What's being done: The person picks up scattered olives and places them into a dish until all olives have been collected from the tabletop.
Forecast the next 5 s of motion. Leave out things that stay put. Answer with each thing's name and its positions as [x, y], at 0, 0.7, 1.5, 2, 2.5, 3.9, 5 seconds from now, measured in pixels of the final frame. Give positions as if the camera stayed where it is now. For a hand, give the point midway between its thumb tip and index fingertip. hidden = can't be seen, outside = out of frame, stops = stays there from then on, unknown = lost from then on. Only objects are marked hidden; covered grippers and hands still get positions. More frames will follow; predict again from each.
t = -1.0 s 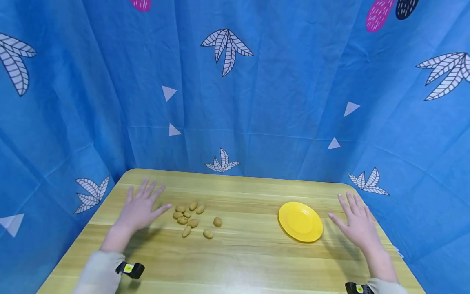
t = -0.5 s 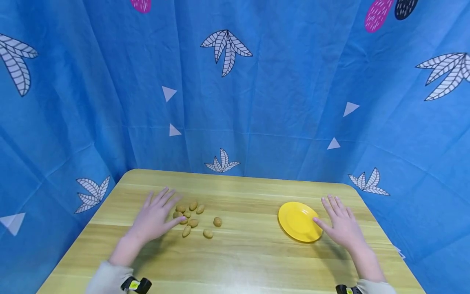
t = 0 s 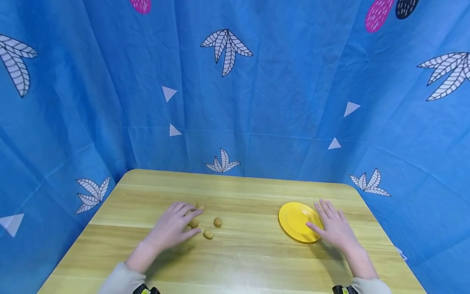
tan oval olive: [208, 234] [208, 234] [210, 235] [215, 231] [227, 227] [265, 220] [289, 213]
left hand: [205, 219] [211, 231] [211, 232] [218, 229] [230, 226] [266, 219] [290, 214]
right hand: [311, 212] [308, 219] [307, 225] stops

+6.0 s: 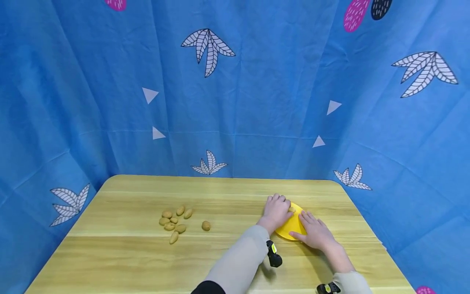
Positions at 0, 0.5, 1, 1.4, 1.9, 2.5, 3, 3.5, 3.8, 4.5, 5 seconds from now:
left hand: [292, 209] [290, 207] [291, 208] [290, 204] [282, 206] [265, 207] [244, 210] [222, 212] [214, 216] [212, 221] [215, 221]

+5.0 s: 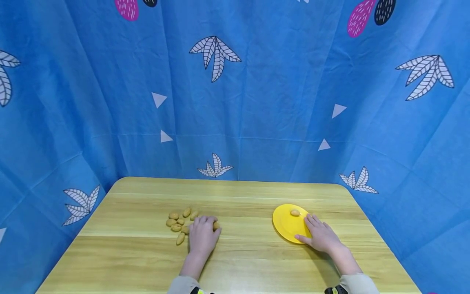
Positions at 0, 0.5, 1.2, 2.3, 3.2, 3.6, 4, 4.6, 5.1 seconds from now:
round brownish olive: [216, 225] [225, 221] [243, 212] [272, 208] [284, 214] [288, 213] stops
left hand: [221, 223] [230, 219] [248, 211] [276, 207] [288, 213] [291, 213] [292, 211] [292, 212] [287, 209]

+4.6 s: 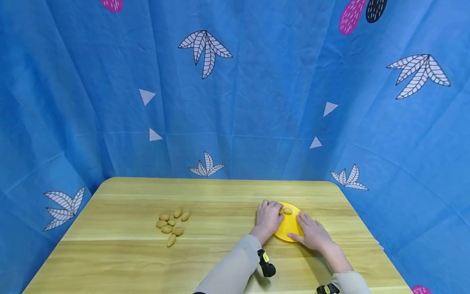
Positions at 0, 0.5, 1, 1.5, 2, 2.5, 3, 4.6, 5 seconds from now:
left hand: [285, 210] [280, 207] [273, 206] [258, 204] [237, 206] [216, 207] [194, 219] [177, 236] [179, 236]

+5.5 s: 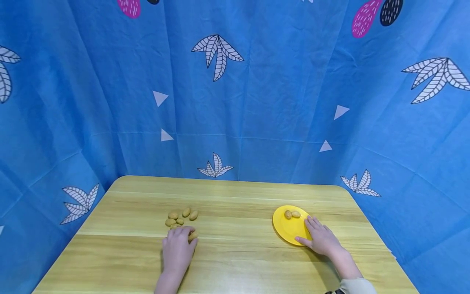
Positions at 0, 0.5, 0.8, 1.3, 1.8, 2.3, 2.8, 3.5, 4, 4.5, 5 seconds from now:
elongated tan olive: [192, 235] [213, 230] [223, 226] [241, 223] [256, 222] [270, 220] [285, 217] [293, 217] [299, 218] stops
left hand: [199, 233] [218, 228] [228, 225] [245, 223] [260, 221] [274, 219] [287, 217] [295, 216] [301, 217] stops

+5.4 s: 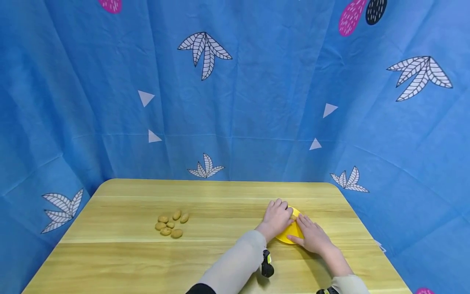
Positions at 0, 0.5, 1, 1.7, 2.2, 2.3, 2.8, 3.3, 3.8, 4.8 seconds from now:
left hand: [293, 215] [289, 215] [279, 213] [257, 215] [237, 216] [233, 216] [212, 217] [193, 220] [181, 229] [181, 231]

